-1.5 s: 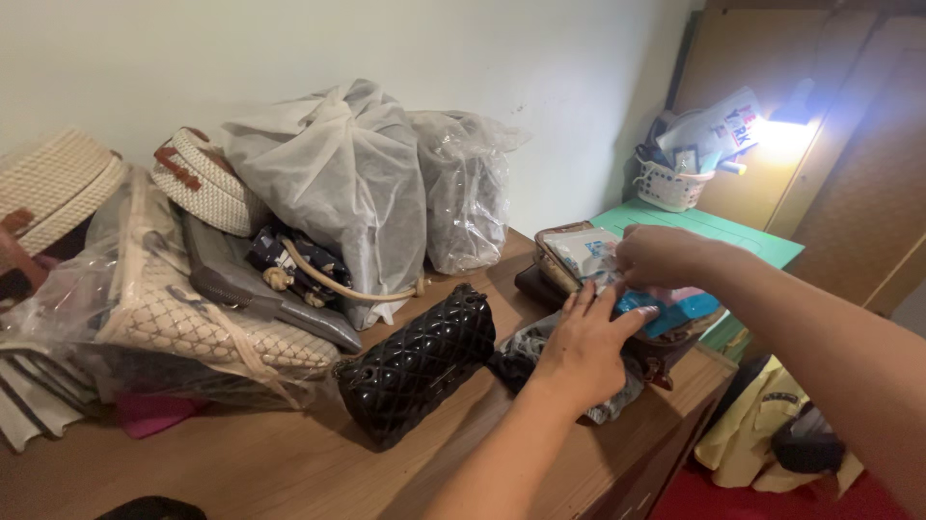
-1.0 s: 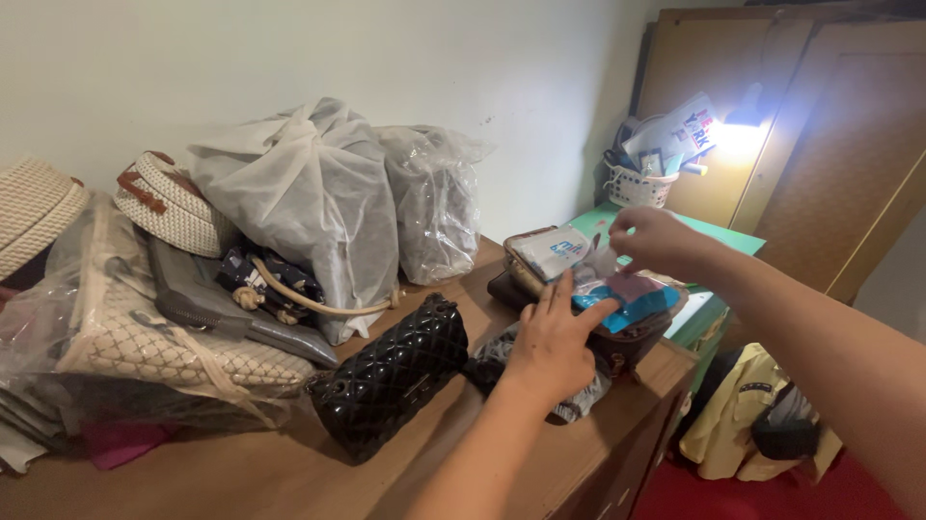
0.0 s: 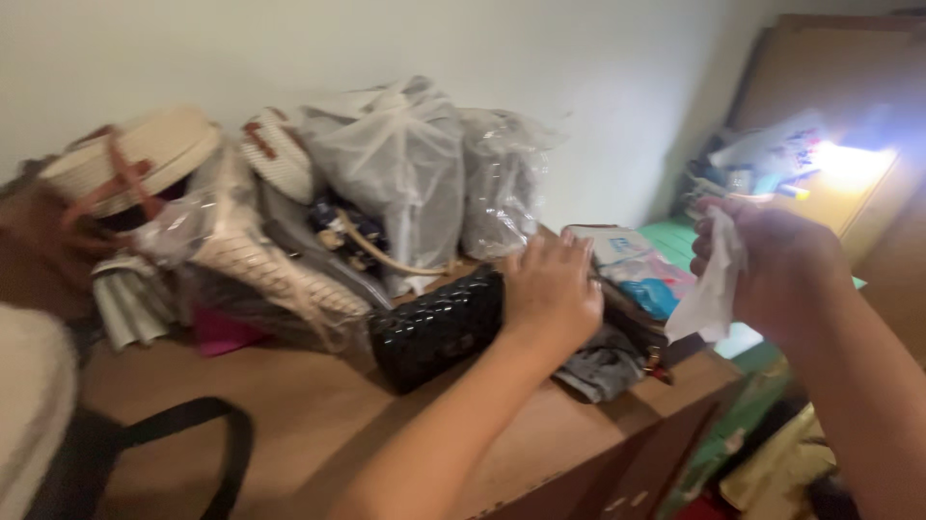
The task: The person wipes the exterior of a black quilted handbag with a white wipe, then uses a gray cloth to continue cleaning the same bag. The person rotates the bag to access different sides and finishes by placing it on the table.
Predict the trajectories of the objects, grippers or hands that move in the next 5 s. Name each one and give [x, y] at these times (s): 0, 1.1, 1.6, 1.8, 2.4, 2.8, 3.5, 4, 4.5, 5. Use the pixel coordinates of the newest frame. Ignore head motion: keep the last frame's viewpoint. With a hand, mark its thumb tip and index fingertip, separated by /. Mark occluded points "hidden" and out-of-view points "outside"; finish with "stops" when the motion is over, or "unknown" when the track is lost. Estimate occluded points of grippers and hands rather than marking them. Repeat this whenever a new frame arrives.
white wipe: [710, 282] [382, 309] [383, 309] [451, 277] [456, 277] [448, 278] [408, 308] [399, 315] [428, 288] [445, 295]
left hand: [595, 284]/[586, 235] [417, 357]/[385, 316] [418, 357]/[380, 314] [420, 356]/[383, 314] [421, 358]/[383, 315] stops
right hand: [719, 223]/[702, 207] [428, 326]/[392, 311] [425, 334]/[391, 316] [489, 297]/[456, 276] [492, 303]/[463, 275] [489, 297]/[455, 273] [417, 306]/[402, 303] [397, 313]/[388, 315] [436, 275]/[423, 277] [447, 281]/[433, 289]

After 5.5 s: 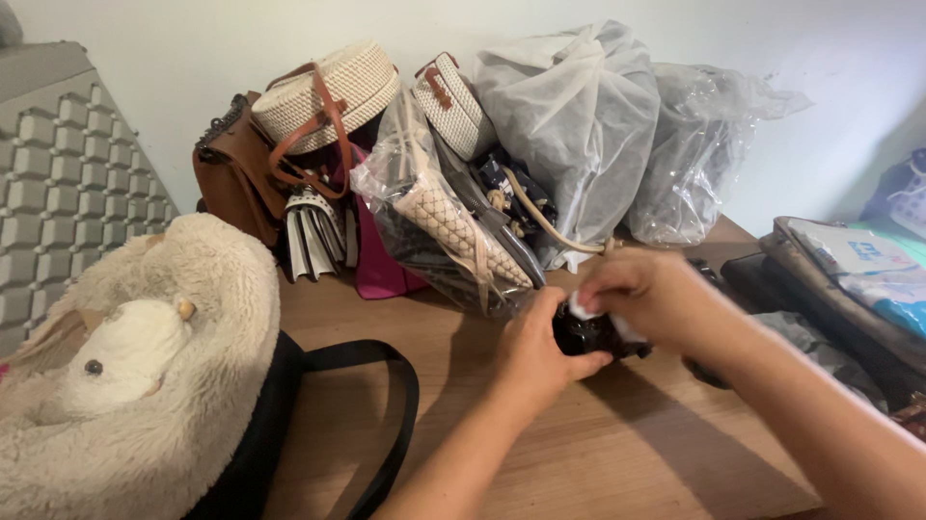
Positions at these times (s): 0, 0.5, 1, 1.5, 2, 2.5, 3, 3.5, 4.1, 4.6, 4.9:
black quilted handbag: [622, 321] [625, 324] [645, 316] [627, 331] [642, 316] [629, 309] [625, 307] [619, 314] [631, 302] stops
white wipe: [590, 309] [608, 307] [574, 326] [591, 308] [572, 309] [625, 279] [615, 321] [653, 301] [573, 329] [583, 318] [594, 328]
left hand: [611, 360]/[574, 306] [614, 363]/[577, 303] [611, 362]/[574, 306] [614, 366]/[576, 309] [612, 361]/[576, 300] [599, 348]/[565, 292] [598, 356]/[566, 289] [593, 358]/[566, 289] [590, 352]/[564, 284] [595, 360]/[564, 289] [594, 360]/[567, 288]
right hand: [597, 308]/[589, 301] [617, 307]/[605, 301] [589, 330]/[585, 326] [605, 317]/[605, 318] [599, 327]/[591, 323] [632, 327]/[612, 301] [624, 317]/[626, 290] [673, 287]/[663, 269] [592, 336]/[576, 322] [597, 322]/[583, 312] [613, 339]/[587, 320]

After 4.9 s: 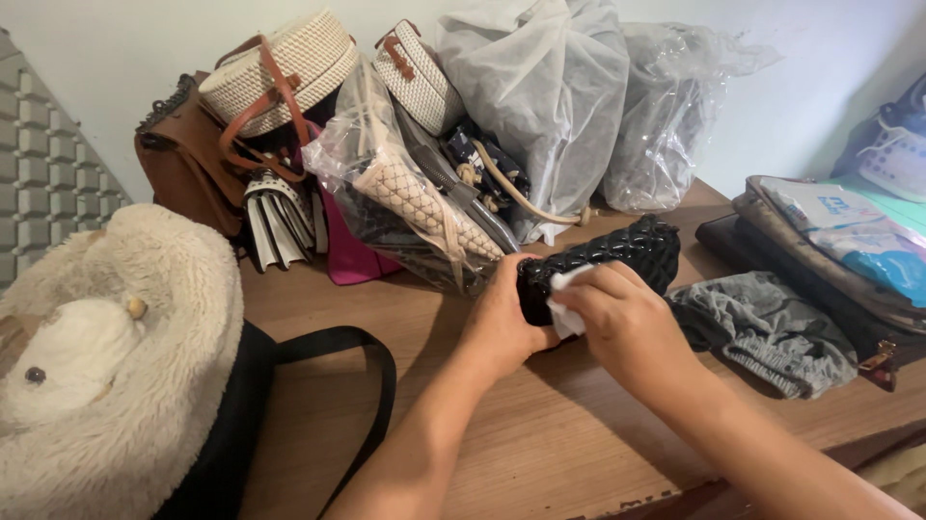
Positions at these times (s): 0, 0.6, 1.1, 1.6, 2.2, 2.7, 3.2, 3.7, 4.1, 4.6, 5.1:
white wipe: [566, 299] [537, 289] [551, 291] [577, 291] [560, 288] [651, 272] [673, 265] [663, 265] [644, 254] [633, 287] [608, 288]
right hand: [585, 308]/[558, 291] [562, 299]/[539, 279] [576, 309]/[548, 285] [594, 295]/[586, 278] [578, 294]/[567, 279] [666, 271]/[666, 262] [683, 263]/[681, 255] [677, 266]/[680, 251] [651, 258]/[656, 243] [643, 282]/[638, 274] [625, 279]/[620, 269]

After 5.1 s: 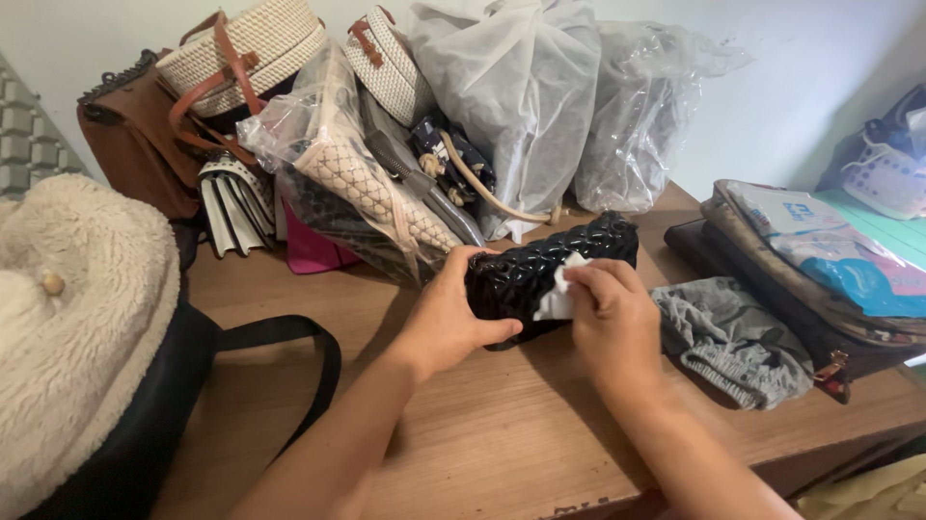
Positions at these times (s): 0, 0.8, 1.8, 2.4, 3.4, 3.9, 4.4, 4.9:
white wipe: [560, 289] [553, 282] [613, 277] [527, 275] [523, 309] [514, 287] [521, 276] [518, 300]
right hand: [577, 281]/[572, 270] [566, 281]/[562, 270] [628, 268]/[632, 262] [532, 303]/[530, 272] [532, 307]/[529, 304] [520, 292]/[523, 281] [523, 284]/[529, 272] [521, 297]/[528, 293]

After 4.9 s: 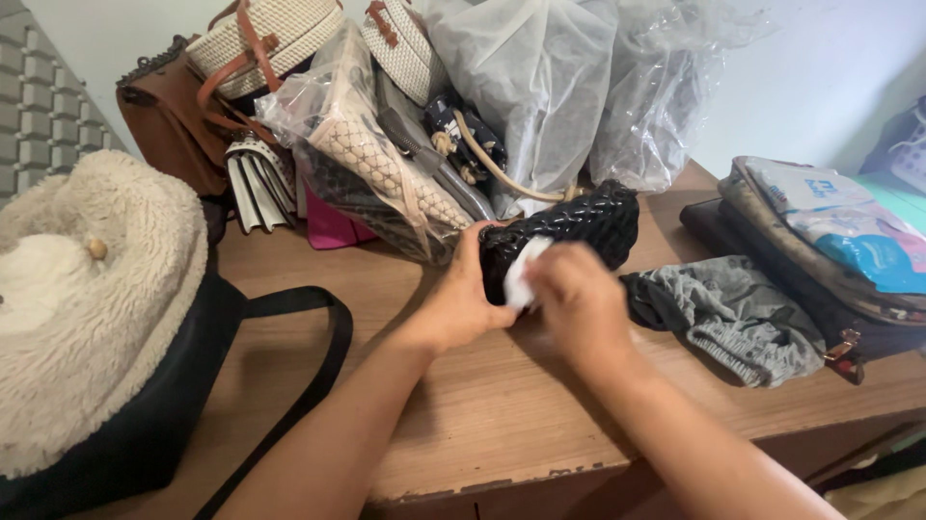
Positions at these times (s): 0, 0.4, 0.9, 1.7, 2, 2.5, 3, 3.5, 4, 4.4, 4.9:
white wipe: [524, 273] [609, 243] [570, 253] [552, 266] [532, 277] [581, 248] [606, 246] [579, 256] [575, 254] [594, 254] [630, 237]
right hand: [527, 271]/[533, 267] [608, 237]/[619, 230] [572, 250]/[583, 245] [558, 267]/[570, 262] [540, 276]/[541, 279] [587, 246]/[594, 238] [613, 247]/[618, 235] [589, 257]/[590, 256] [580, 260]/[579, 256] [603, 253]/[607, 249] [638, 237]/[648, 227]

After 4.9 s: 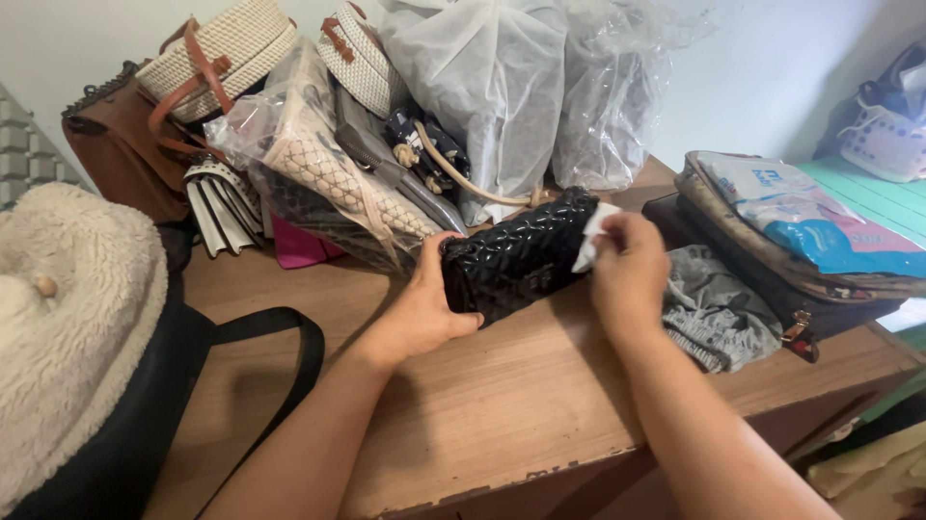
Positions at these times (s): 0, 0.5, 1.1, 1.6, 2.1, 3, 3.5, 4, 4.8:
white wipe: [593, 237] [650, 225] [602, 237] [504, 265] [516, 263] [569, 242] [528, 258] [537, 259] [583, 222]
right hand: [601, 236]/[609, 225] [673, 221]/[670, 211] [615, 243]/[627, 230] [511, 277]/[517, 269] [532, 263]/[527, 256] [577, 247]/[573, 234] [544, 265]/[535, 264] [557, 267]/[544, 264] [588, 232]/[580, 220]

